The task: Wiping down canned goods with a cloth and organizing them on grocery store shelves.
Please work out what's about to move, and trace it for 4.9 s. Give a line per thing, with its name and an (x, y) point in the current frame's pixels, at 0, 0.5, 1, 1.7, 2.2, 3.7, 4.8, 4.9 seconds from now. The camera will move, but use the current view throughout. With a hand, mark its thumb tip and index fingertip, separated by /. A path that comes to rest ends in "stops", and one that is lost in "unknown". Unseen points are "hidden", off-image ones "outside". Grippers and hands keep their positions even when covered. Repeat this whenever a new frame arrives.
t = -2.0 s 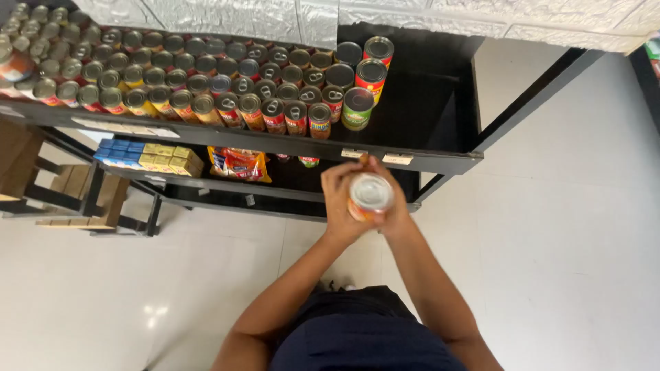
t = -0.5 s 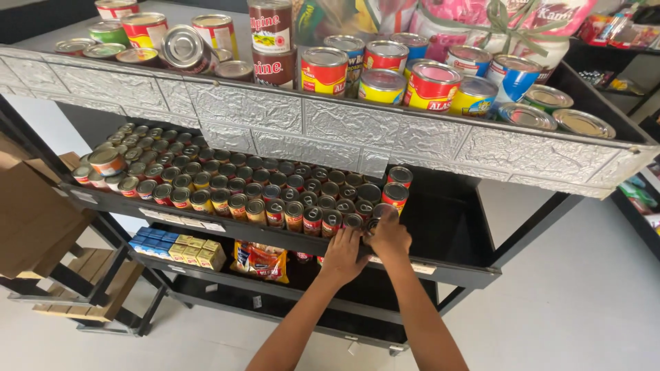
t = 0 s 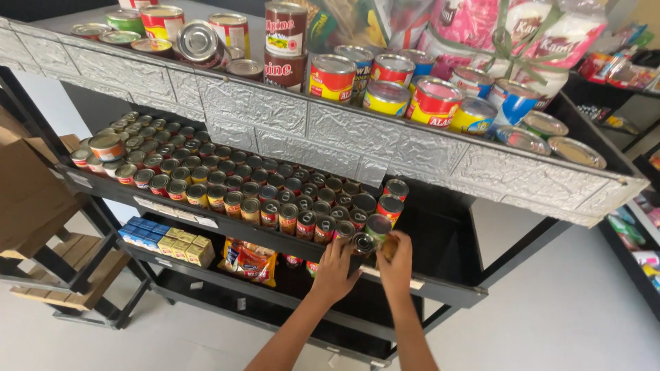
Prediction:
orange-brown cloth: (389, 247) (345, 280) (201, 194) outside (181, 23) (168, 198) (332, 214) (331, 219)
red and yellow Alaska milk can: (163, 24) (163, 24) (163, 24) (163, 24) hidden (147, 170) (313, 226) (310, 229)
red and yellow Alaska milk can: (137, 4) (137, 4) (137, 4) hidden hidden (184, 188) (303, 215) (307, 214)
left hand: (359, 272)/(353, 243) (330, 292)/(323, 272) (181, 214)/(164, 191) (94, 12)/outside (180, 33)/outside (133, 209)/(123, 197) (292, 223)/(281, 194) (295, 243)/(287, 212)
right hand: (378, 247)/(392, 233) (338, 274)/(342, 264) (196, 193)/(188, 177) outside (170, 37)/(189, 13) (152, 209)/(145, 184) (319, 225)/(324, 202) (319, 228)/(323, 206)

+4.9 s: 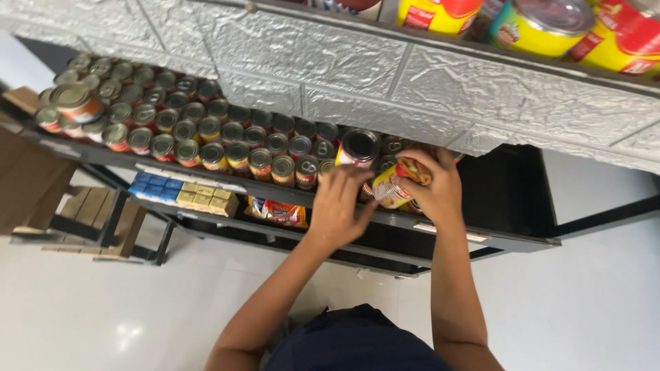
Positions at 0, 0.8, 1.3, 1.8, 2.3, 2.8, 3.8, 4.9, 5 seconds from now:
orange-brown cloth: (414, 171) (258, 284) outside outside outside outside outside outside outside
red and yellow Alaska milk can: (392, 187) (272, 306) (224, 363) outside outside outside outside (257, 338) (265, 341)
left hand: (373, 202)/(367, 170) (265, 322)/(258, 288) outside/(197, 365) outside outside outside outside (227, 348)/(268, 333) (238, 350)/(281, 337)
right hand: (397, 182)/(402, 155) (244, 302)/(239, 285) outside outside outside outside outside outside outside

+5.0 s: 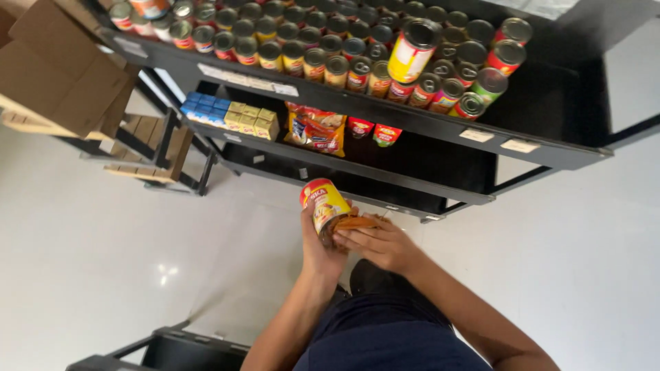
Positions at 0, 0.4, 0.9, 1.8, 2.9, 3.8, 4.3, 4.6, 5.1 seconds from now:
orange-brown cloth: (356, 224) (407, 227) (469, 247) (616, 295) hidden (453, 243) (543, 264) (601, 277) (609, 232)
red and yellow Alaska milk can: (326, 209) (348, 213) (484, 241) (547, 288) (445, 273) (412, 251) (571, 275) (532, 243) (579, 212)
left hand: (309, 201)/(343, 201) (329, 207)/(356, 199) (506, 256)/(463, 218) (563, 298)/(541, 258) (459, 288)/(404, 228) (413, 251)/(402, 235) (587, 300)/(548, 235) (547, 251)/(528, 234) (589, 226)/(564, 193)
right hand: (358, 246)/(339, 237) (401, 247)/(393, 238) (486, 193)/(469, 191) (618, 314)/(592, 280) (442, 236)/(415, 234) (484, 243)/(453, 218) (523, 249)/(500, 242) (585, 317)/(584, 284) (618, 213)/(611, 192)

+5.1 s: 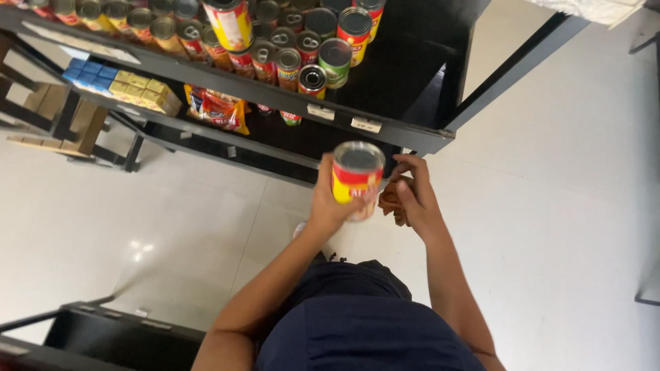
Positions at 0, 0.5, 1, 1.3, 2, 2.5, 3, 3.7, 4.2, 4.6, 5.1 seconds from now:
orange-brown cloth: (393, 201) (367, 144) (363, 103) (362, 83) hidden hidden (236, 12) (286, 139) (358, 207) (386, 229) (401, 228)
red and yellow Alaska milk can: (357, 179) (366, 110) (369, 56) stops
red and yellow Alaska milk can: (229, 23) (229, 23) (229, 23) (229, 23) outside (233, 4) (272, 93) (306, 166) (335, 197) (347, 210) (364, 198)
left hand: (367, 195)/(345, 160) (375, 125)/(357, 91) (345, 72)/(337, 46) (305, 50)/(295, 36) (212, 48)/(188, 31) (211, 38)/outside (262, 104)/(227, 48) (305, 176)/(254, 105) (340, 230)/(307, 149) (367, 246)/(347, 173) (361, 191)/(387, 196)
right hand: (398, 181)/(399, 158) (354, 131)/(378, 91) (349, 71)/(386, 40) (354, 72)/(396, 45) outside outside (225, 20)/outside (290, 151)/(277, 137) (357, 206)/(342, 207) (404, 243)/(378, 220) (386, 241)/(379, 235)

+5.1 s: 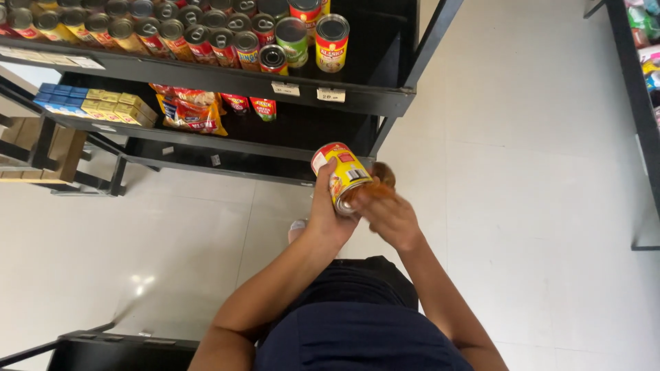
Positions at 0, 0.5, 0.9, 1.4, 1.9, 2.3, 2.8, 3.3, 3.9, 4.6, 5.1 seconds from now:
orange-brown cloth: (373, 191) (386, 182) (336, 149) (341, 148) (399, 174) (348, 161) (340, 176) (360, 149) (348, 176) (353, 178) (342, 177)
red and yellow Alaska milk can: (342, 177) (337, 182) (348, 185) (361, 190) (365, 179) (362, 199) (326, 183) (344, 192) (337, 193) (348, 219) (342, 224)
left hand: (329, 160)/(358, 164) (338, 177)/(335, 165) (369, 195)/(327, 169) (373, 207)/(355, 162) (387, 184)/(368, 154) (375, 218)/(360, 156) (320, 173)/(336, 162) (350, 186)/(335, 162) (331, 168)/(345, 164) (368, 229)/(370, 183) (360, 223)/(359, 175)
right hand: (361, 207)/(353, 200) (394, 195)/(383, 171) (370, 161)/(356, 156) (377, 161)/(361, 150) (396, 170)/(393, 166) (356, 153)/(341, 143) (344, 193)/(339, 172) (366, 156)/(351, 135) (351, 179)/(346, 150) (355, 192)/(349, 185) (357, 193)/(348, 186)

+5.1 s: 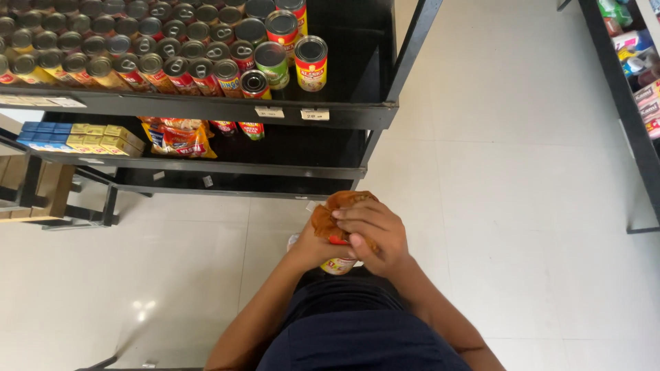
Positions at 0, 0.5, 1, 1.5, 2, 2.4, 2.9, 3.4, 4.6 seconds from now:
orange-brown cloth: (335, 213) (320, 225) (339, 214) (355, 183) (329, 187) (313, 190) (302, 89) hidden (302, 43)
red and yellow Alaska milk can: (310, 64) (310, 64) (310, 64) (310, 64) (310, 64) (310, 64) (295, 42) (309, 22) (306, 7)
red and yellow Alaska milk can: (339, 254) (308, 194) (297, 204) (318, 201) (308, 194) (290, 139) (247, 38) (273, 45) hidden
left hand: (358, 253)/(352, 203) (265, 189)/(316, 182) (251, 188)/(291, 179) (280, 184)/(312, 176) (301, 191)/(301, 172) (261, 107)/(293, 108) (257, 36)/(235, 11) (284, 51)/(266, 14) (282, 38)/(270, 18)
right hand: (351, 229)/(342, 221) (332, 238)/(329, 225) (332, 230)/(330, 225) (369, 192)/(360, 169) (335, 172)/(320, 179) (316, 135)/(298, 140) (287, 70)/(321, 51) (304, 41)/(332, 32) (295, 25)/(319, 11)

